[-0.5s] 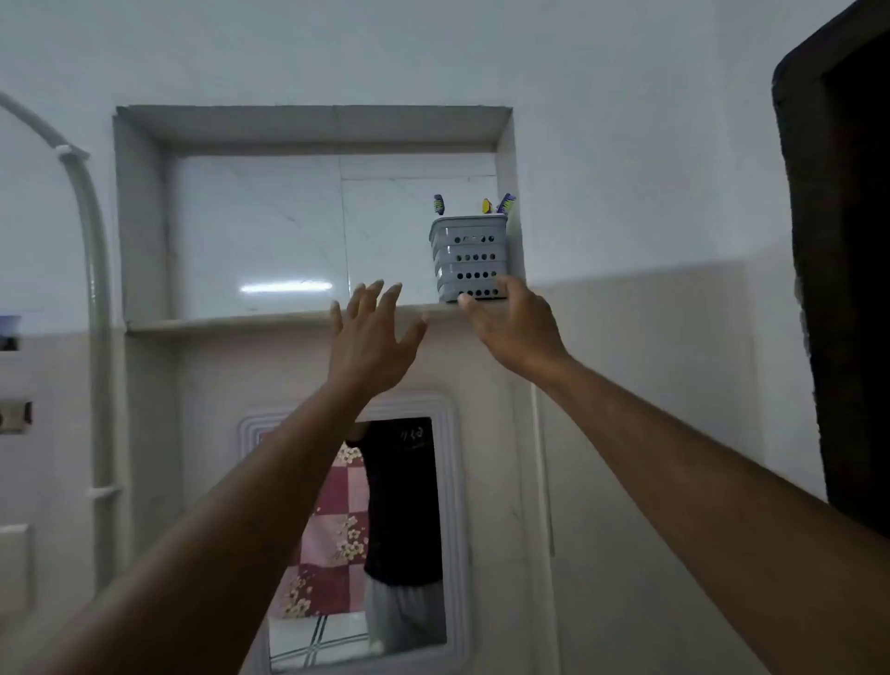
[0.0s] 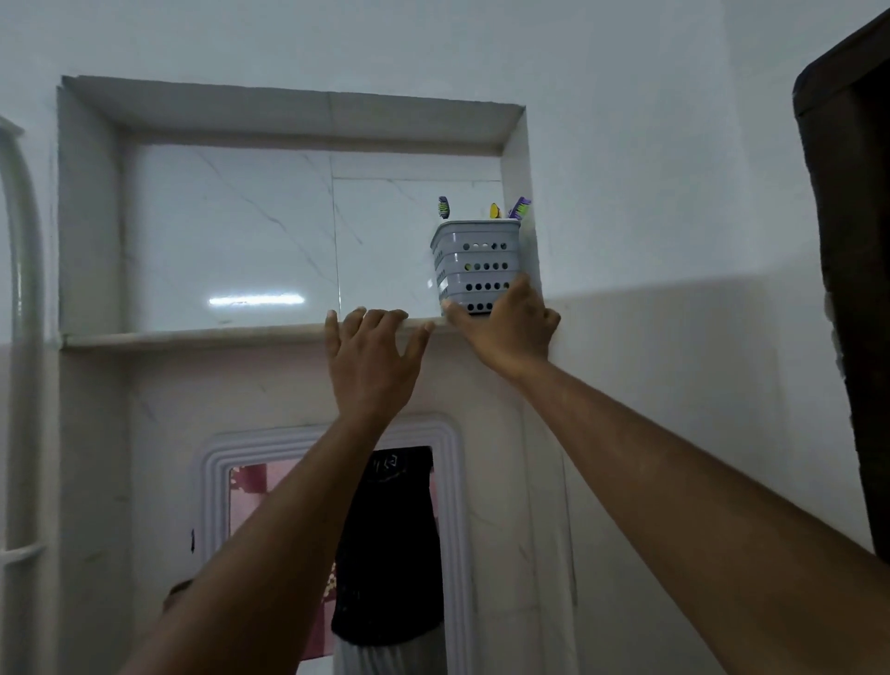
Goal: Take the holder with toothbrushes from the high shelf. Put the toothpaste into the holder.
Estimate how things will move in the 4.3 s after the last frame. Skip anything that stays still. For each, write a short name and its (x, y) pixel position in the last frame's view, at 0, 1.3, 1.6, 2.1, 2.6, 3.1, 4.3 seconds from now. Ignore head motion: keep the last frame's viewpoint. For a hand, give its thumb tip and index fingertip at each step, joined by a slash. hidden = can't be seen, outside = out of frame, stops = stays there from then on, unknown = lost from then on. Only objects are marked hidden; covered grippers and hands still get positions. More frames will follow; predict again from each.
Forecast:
grey perforated holder with toothbrushes: (477, 266) outside outside outside outside outside outside
left hand: (427, 325)/(402, 320) outside outside outside outside outside outside
right hand: (444, 299)/(512, 280) outside outside outside outside outside outside

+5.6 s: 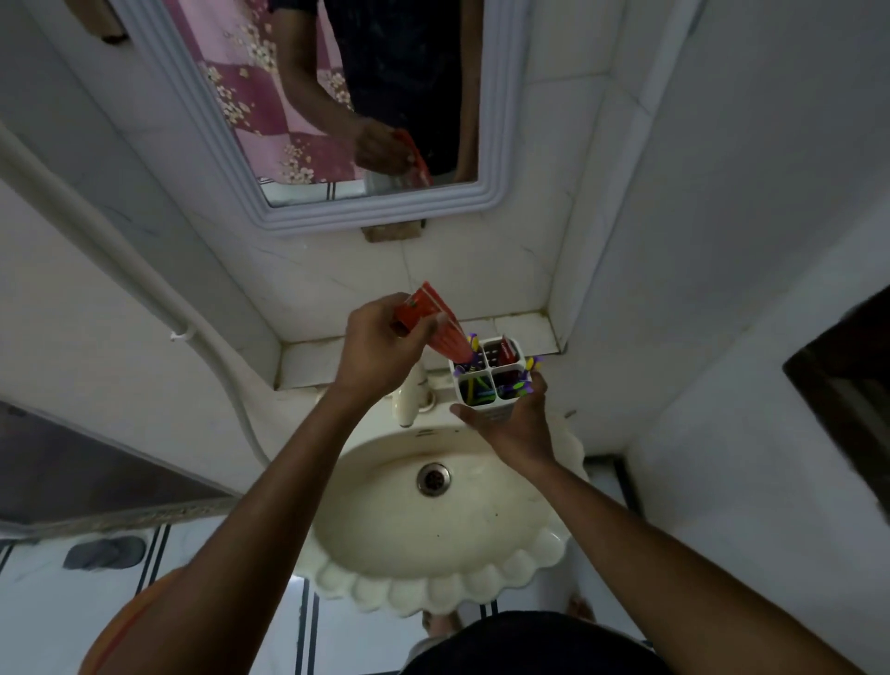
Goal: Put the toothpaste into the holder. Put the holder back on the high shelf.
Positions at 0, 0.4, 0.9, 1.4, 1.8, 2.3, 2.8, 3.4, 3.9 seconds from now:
grey perforated holder with toothbrushes: (491, 380) (493, 377) (499, 385) (493, 379) (503, 377) (582, 175) hidden hidden hidden
red toothpaste tube with white cap: (506, 351) (508, 350) (509, 357) (507, 349) (521, 338) (638, 50) hidden hidden hidden
orange-red toothpaste tube with red cap: (438, 323) (473, 374) (483, 394) (479, 383) (491, 354) (592, 59) hidden hidden hidden
left hand: (437, 314)/(433, 320) (458, 347)/(459, 336) (467, 401)/(490, 365) (448, 342)/(456, 342) (431, 332)/(426, 330) (471, 157)/(442, 139) unknown
right hand: (451, 407)/(523, 366) (455, 406)/(524, 372) (453, 411)/(526, 376) (450, 410)/(526, 371) (468, 382)/(528, 359) (543, 141)/(637, 125) unknown

